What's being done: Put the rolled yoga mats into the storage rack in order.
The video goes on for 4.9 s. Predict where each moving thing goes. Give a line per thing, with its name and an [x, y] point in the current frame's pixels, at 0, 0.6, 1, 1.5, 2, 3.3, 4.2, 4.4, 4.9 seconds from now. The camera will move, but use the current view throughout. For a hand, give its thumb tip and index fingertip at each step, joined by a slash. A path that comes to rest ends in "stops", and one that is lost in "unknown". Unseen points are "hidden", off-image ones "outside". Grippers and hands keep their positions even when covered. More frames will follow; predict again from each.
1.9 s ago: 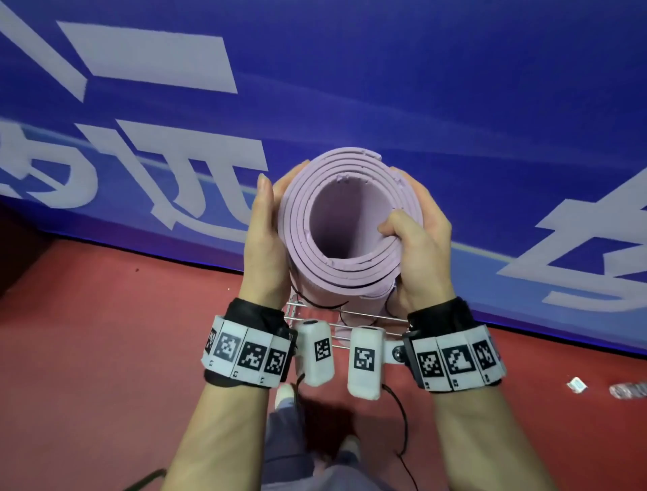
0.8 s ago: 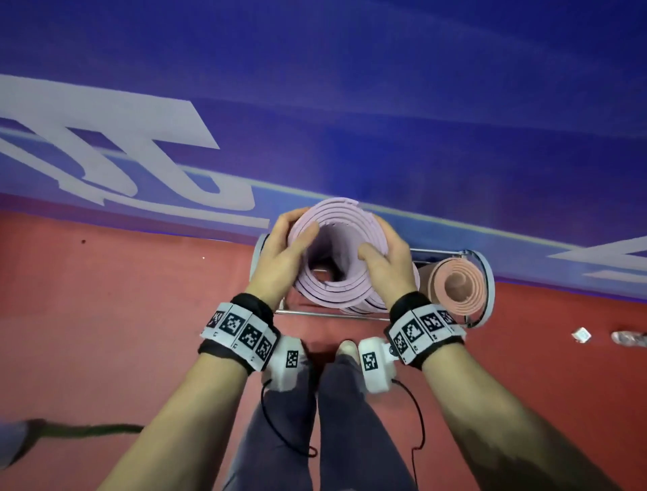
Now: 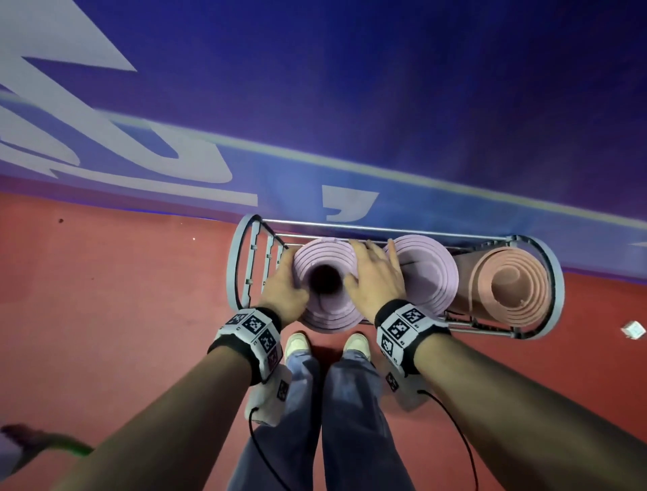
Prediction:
pinkish lilac rolled yoga mat: [327, 282] [340, 284] [343, 283] [352, 279] [352, 279] [352, 279] hidden hidden hidden
left hand: [310, 285]/[311, 248] [318, 285]/[325, 255] [337, 285]/[316, 252] [406, 210]/[395, 168] unknown
right hand: [348, 271]/[352, 237] [365, 275]/[370, 244] [374, 279]/[381, 247] [521, 203]/[532, 167] unknown

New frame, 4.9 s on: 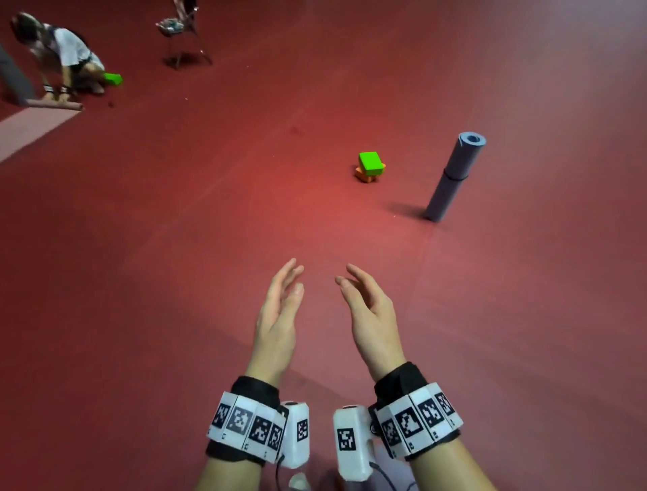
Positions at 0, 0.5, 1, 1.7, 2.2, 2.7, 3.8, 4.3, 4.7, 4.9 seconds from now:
light blue rolled yoga mat: [454, 177] [454, 177] [454, 177] [454, 177] [454, 177] [454, 177] [454, 177] [453, 176] [481, 148] [499, 134]
left hand: [302, 284]/[302, 259] [417, 202]/[417, 185] [470, 151]/[469, 139] [473, 93]/[470, 86] [481, 92]/[479, 86] [495, 84]/[490, 80] [473, 132]/[460, 128] [467, 142]/[466, 142] [498, 109]/[494, 112] [516, 88]/[512, 95]
right hand: [346, 279]/[347, 262] [450, 204]/[449, 194] [509, 159]/[508, 154] [500, 97]/[504, 94] [504, 94]/[512, 85] [518, 86]/[524, 79] [481, 135]/[496, 135] [479, 145]/[480, 149] [510, 110]/[507, 117] [527, 93]/[526, 99]

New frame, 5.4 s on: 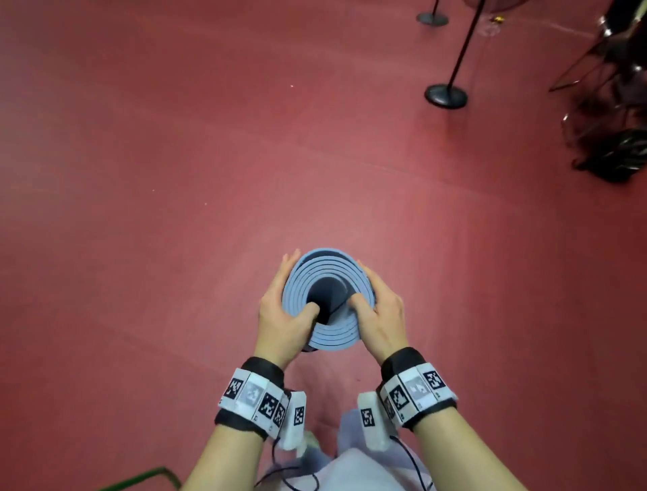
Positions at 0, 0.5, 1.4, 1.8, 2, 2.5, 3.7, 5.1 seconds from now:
light blue rolled yoga mat: [328, 299] [468, 317] outside outside outside outside outside outside
left hand: [312, 309]/[307, 255] [510, 322]/[528, 267] outside outside outside outside outside unknown
right hand: [358, 300]/[354, 265] [547, 341]/[566, 307] outside outside outside outside outside unknown

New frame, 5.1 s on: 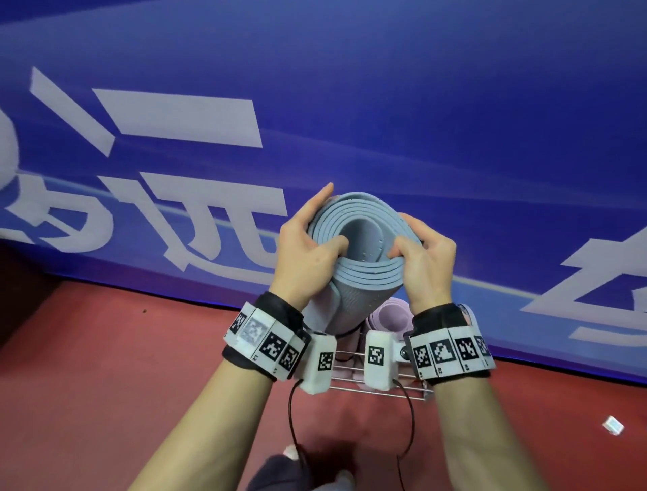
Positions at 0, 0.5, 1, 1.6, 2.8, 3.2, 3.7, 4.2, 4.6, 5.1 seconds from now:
light blue rolled yoga mat: [356, 259] [332, 222] [338, 217] [364, 223] [312, 216] [318, 197] [309, 205] [323, 208] [320, 201] [330, 189]
left hand: [340, 246]/[334, 188] [311, 213]/[306, 161] [321, 209]/[317, 162] [341, 220]/[343, 170] [297, 205]/[306, 184] [298, 194]/[309, 167] [293, 202]/[294, 182] [307, 206]/[314, 182] [306, 197]/[314, 173] [310, 193]/[318, 168]
right hand: [393, 254]/[382, 226] [364, 215]/[352, 188] [368, 213]/[360, 184] [396, 220]/[387, 192] [332, 209]/[329, 191] [339, 193]/[334, 169] [325, 198]/[323, 174] [342, 199]/[343, 179] [341, 193]/[337, 178] [349, 180]/[344, 168]

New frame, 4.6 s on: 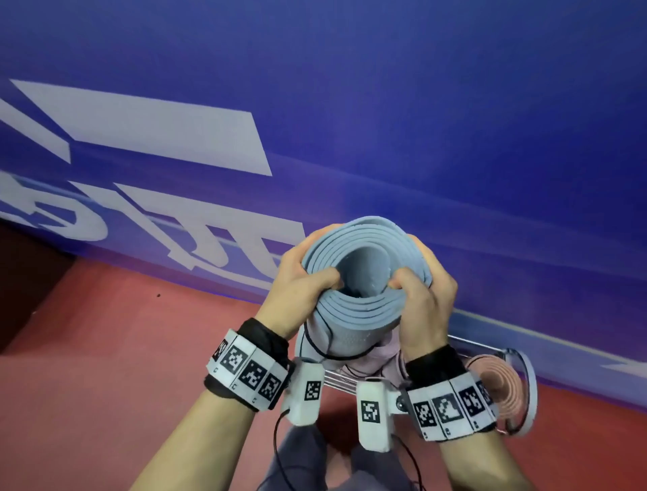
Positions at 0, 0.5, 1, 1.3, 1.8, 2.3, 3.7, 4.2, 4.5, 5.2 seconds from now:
light blue rolled yoga mat: [359, 288] [378, 284] [347, 287] [345, 294] [328, 299] [340, 300] [323, 298] [335, 304] [340, 326] [351, 350]
left hand: [337, 282]/[350, 234] [345, 287]/[358, 234] [323, 280]/[331, 241] [326, 285]/[334, 249] [311, 281]/[313, 257] [325, 287]/[328, 266] [309, 294]/[310, 288] [319, 298]/[322, 290] [324, 326]/[328, 306] [340, 327]/[332, 311]
right hand: [395, 277]/[389, 249] [414, 273]/[407, 255] [373, 278]/[365, 247] [369, 284]/[371, 250] [341, 295]/[348, 259] [358, 304]/[360, 271] [342, 291]/[346, 264] [348, 304]/[352, 276] [350, 331]/[354, 305] [351, 335]/[352, 320]

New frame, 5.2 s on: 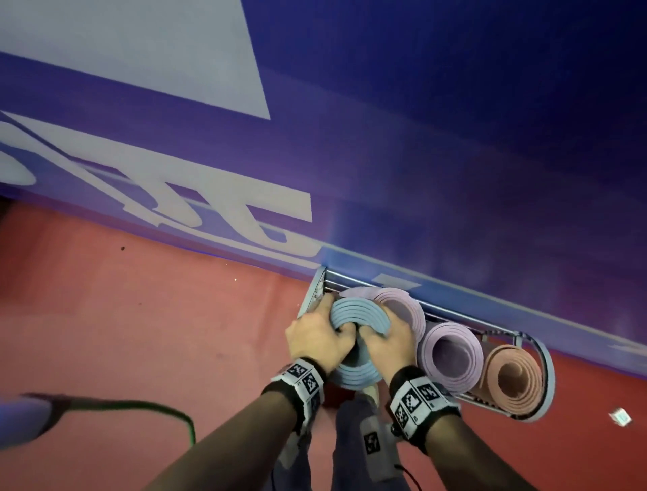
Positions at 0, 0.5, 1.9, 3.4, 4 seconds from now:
light blue rolled yoga mat: [357, 339] [323, 329] [336, 317] [316, 303] [316, 303]
left hand: [351, 323]/[339, 300] [313, 312]/[310, 292] [328, 311]/[319, 280] [361, 341]/[370, 308] [369, 371]/[377, 336]
right hand: [363, 330]/[363, 310] [329, 319]/[334, 297] [337, 313]/[351, 282] [413, 373]/[423, 352] [413, 361]/[426, 335]

